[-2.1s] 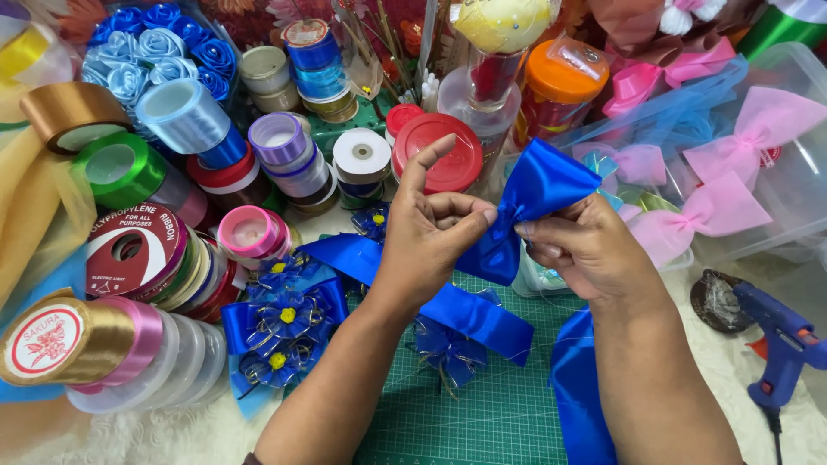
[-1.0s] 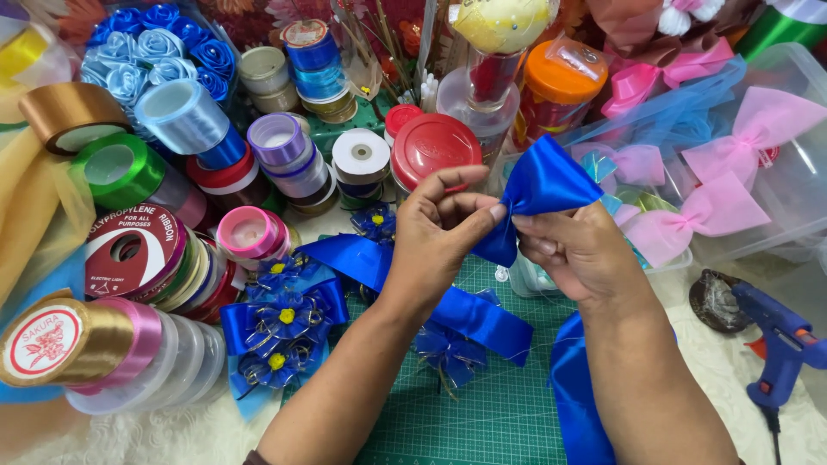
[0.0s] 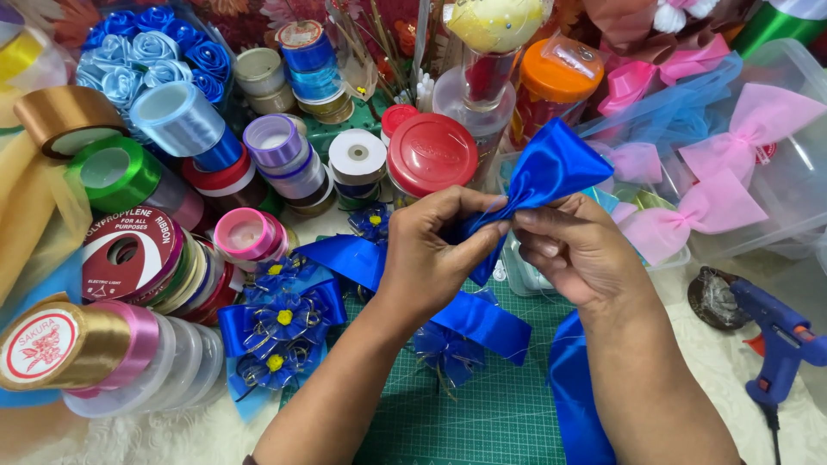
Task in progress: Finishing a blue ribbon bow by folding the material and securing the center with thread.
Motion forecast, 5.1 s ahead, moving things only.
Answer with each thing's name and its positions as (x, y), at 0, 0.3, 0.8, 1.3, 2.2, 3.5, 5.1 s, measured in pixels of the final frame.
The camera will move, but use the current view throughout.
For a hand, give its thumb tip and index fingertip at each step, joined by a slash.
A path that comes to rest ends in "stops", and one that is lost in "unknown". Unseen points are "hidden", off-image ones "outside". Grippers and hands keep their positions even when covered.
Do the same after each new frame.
blue satin ribbon bow: (514, 204) (505, 202) (504, 212) (504, 214) (504, 205) (483, 181) (545, 223)
black-handled scissors: hidden hidden hidden hidden hidden (668, 412) (580, 330)
needle with white thread: hidden (502, 239) hidden hidden (506, 229) (568, 317) hidden
left hand: (508, 225)/(504, 199) (490, 220)/(494, 200) (496, 228)/(501, 208) (493, 236)/(497, 213) (491, 218)/(492, 206) (461, 195)/(464, 189) (508, 227)/(520, 224)
right hand: (518, 221)/(516, 206) (506, 226)/(515, 217) (505, 227)/(513, 216) (500, 218)/(508, 213) (501, 218)/(501, 204) unknown

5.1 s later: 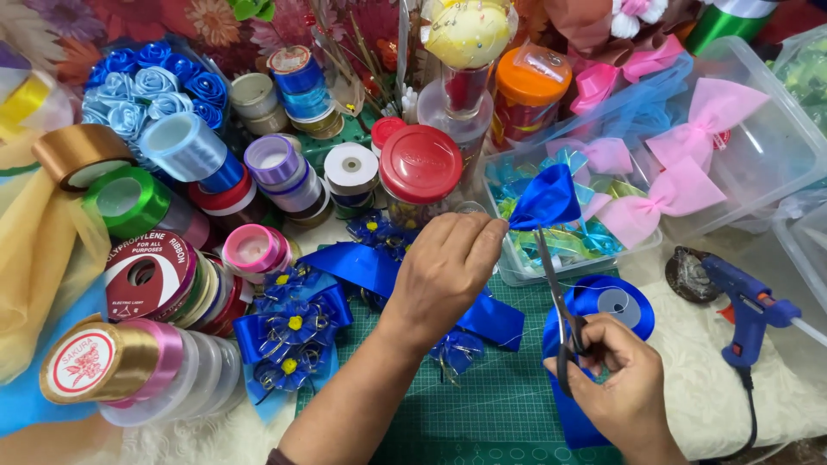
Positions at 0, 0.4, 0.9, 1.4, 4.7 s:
blue satin ribbon bow: (522, 217) (528, 218) (531, 222) (494, 204) (312, 139)
black-handled scissors: (558, 307) (553, 304) (556, 300) hidden (675, 379)
needle with white thread: hidden (535, 330) (537, 324) (557, 287) hidden
left hand: (491, 224)/(501, 220) (496, 226)/(506, 223) (503, 231)/(511, 227) (473, 215)/(471, 206) (305, 155)/(304, 158)
right hand: (548, 359)/(577, 361) (540, 348)/(570, 353) (549, 341)/(565, 348) unknown

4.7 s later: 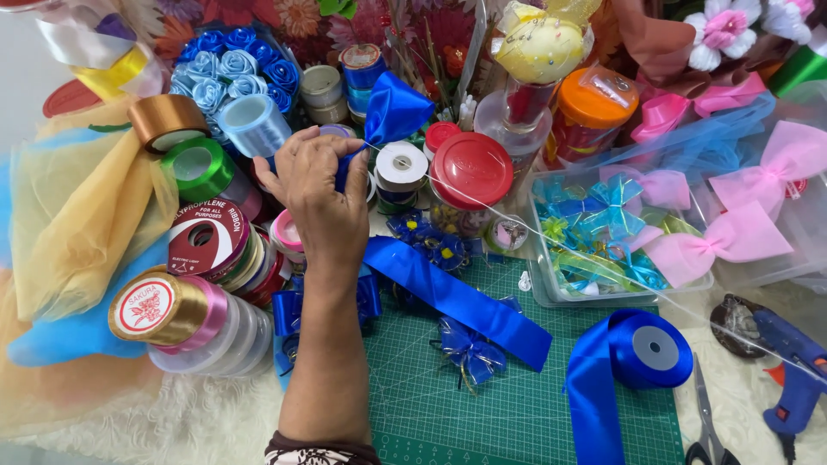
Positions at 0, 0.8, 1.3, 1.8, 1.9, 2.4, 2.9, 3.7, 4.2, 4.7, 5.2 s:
blue satin ribbon bow: (375, 134) (521, 214) (557, 288) (547, 273) (551, 298) (551, 301) (520, 231) (535, 225) stops
needle with white thread: hidden (506, 255) (546, 259) (528, 264) (542, 267) (536, 281) (525, 263) (527, 246) (533, 243) hidden hidden
left hand: (366, 148)/(365, 151) (500, 220)/(498, 217) (539, 284)/(531, 278) (524, 274)/(522, 266) (531, 294)/(524, 288) (533, 299)/(528, 294) (507, 244)/(500, 238) (524, 235)/(520, 229) (528, 235)/(528, 229) (535, 259)/(519, 193) (526, 254)/(514, 188)

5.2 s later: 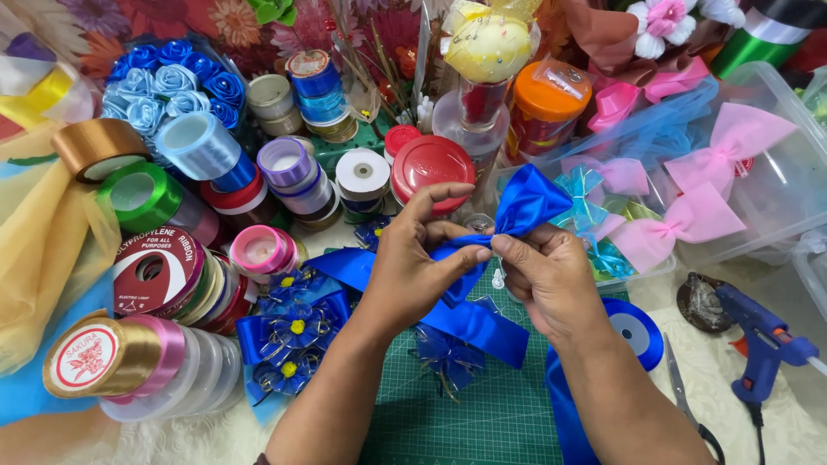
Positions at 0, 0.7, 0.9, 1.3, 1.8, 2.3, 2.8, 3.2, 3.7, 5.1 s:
blue satin ribbon bow: (501, 230) (476, 234) (477, 233) (477, 232) (482, 231) (482, 239) (476, 239) (475, 235) (467, 234) (518, 304)
needle with white thread: hidden hidden hidden hidden hidden hidden (488, 244) (490, 236) (493, 226) (516, 267)
left hand: (491, 255)/(473, 188) (478, 232)/(475, 231) (474, 232)/(472, 237) (481, 220)/(480, 232) (486, 228)/(481, 229) (484, 255)/(476, 244) (476, 249)/(469, 246) (478, 243)/(468, 241) (474, 243)/(462, 239) (495, 318)/(500, 273)
right hand: (492, 238)/(505, 254) (463, 245)/(474, 254) (469, 244)/(469, 243) (476, 242)/(474, 238) (476, 235)/(477, 240) (481, 241)/(492, 245) (492, 239)/(495, 232) (502, 230)/(500, 236) (525, 215)/(498, 209) (511, 241)/(513, 236)

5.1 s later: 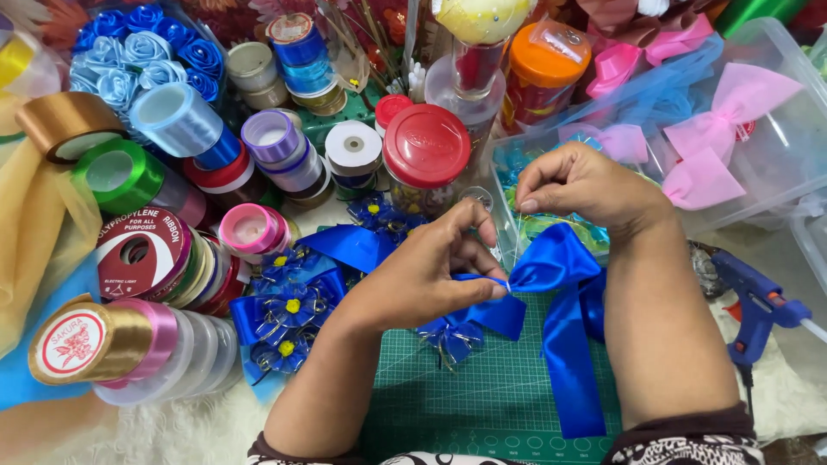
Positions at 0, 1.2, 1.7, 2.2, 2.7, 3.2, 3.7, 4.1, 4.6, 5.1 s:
blue satin ribbon bow: (519, 276) (235, 146) (217, 149) (344, 158) (466, 203) (472, 209) (473, 207) (475, 209) stops
needle with white thread: (517, 239) hidden hidden (701, 229) (478, 211) (481, 214) stops
left hand: (497, 291)/(501, 246) (243, 158)/(243, 149) (215, 155)/(208, 136) (346, 169)/(331, 152) (461, 209)/(455, 193) (471, 213)/(464, 199) (474, 213)/(465, 199) (476, 214)/(468, 200) (479, 217)/(469, 199) (481, 221)/(473, 196)

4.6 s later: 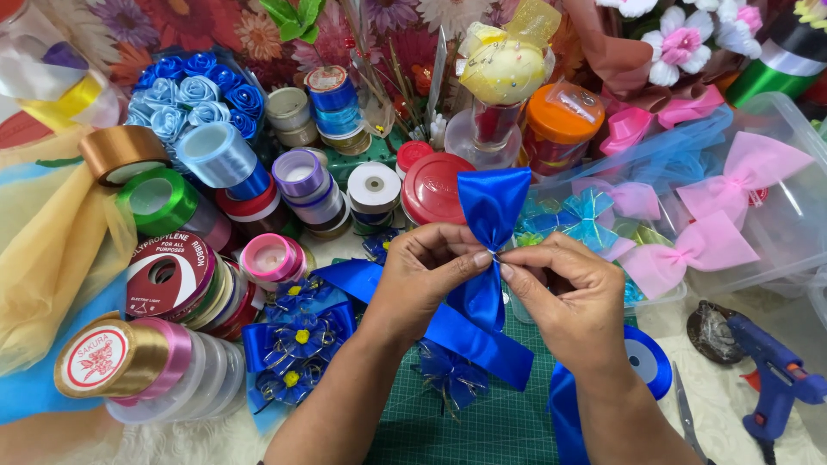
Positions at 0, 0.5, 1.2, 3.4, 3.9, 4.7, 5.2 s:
blue satin ribbon bow: (492, 252) (494, 255) (496, 258) (394, 241) (397, 228) (465, 241) (472, 246)
needle with white thread: (498, 260) (498, 262) (498, 266) hidden hidden (478, 259) (478, 255)
left hand: (494, 259)/(485, 241) (496, 263)/(489, 239) (493, 267)/(476, 231) (388, 243)/(380, 183) (387, 234)/(367, 173) (458, 248)/(440, 198) (466, 251)/(448, 195)
right hand: (501, 261)/(499, 259) (499, 265)/(502, 266) (506, 262)/(522, 257) unknown

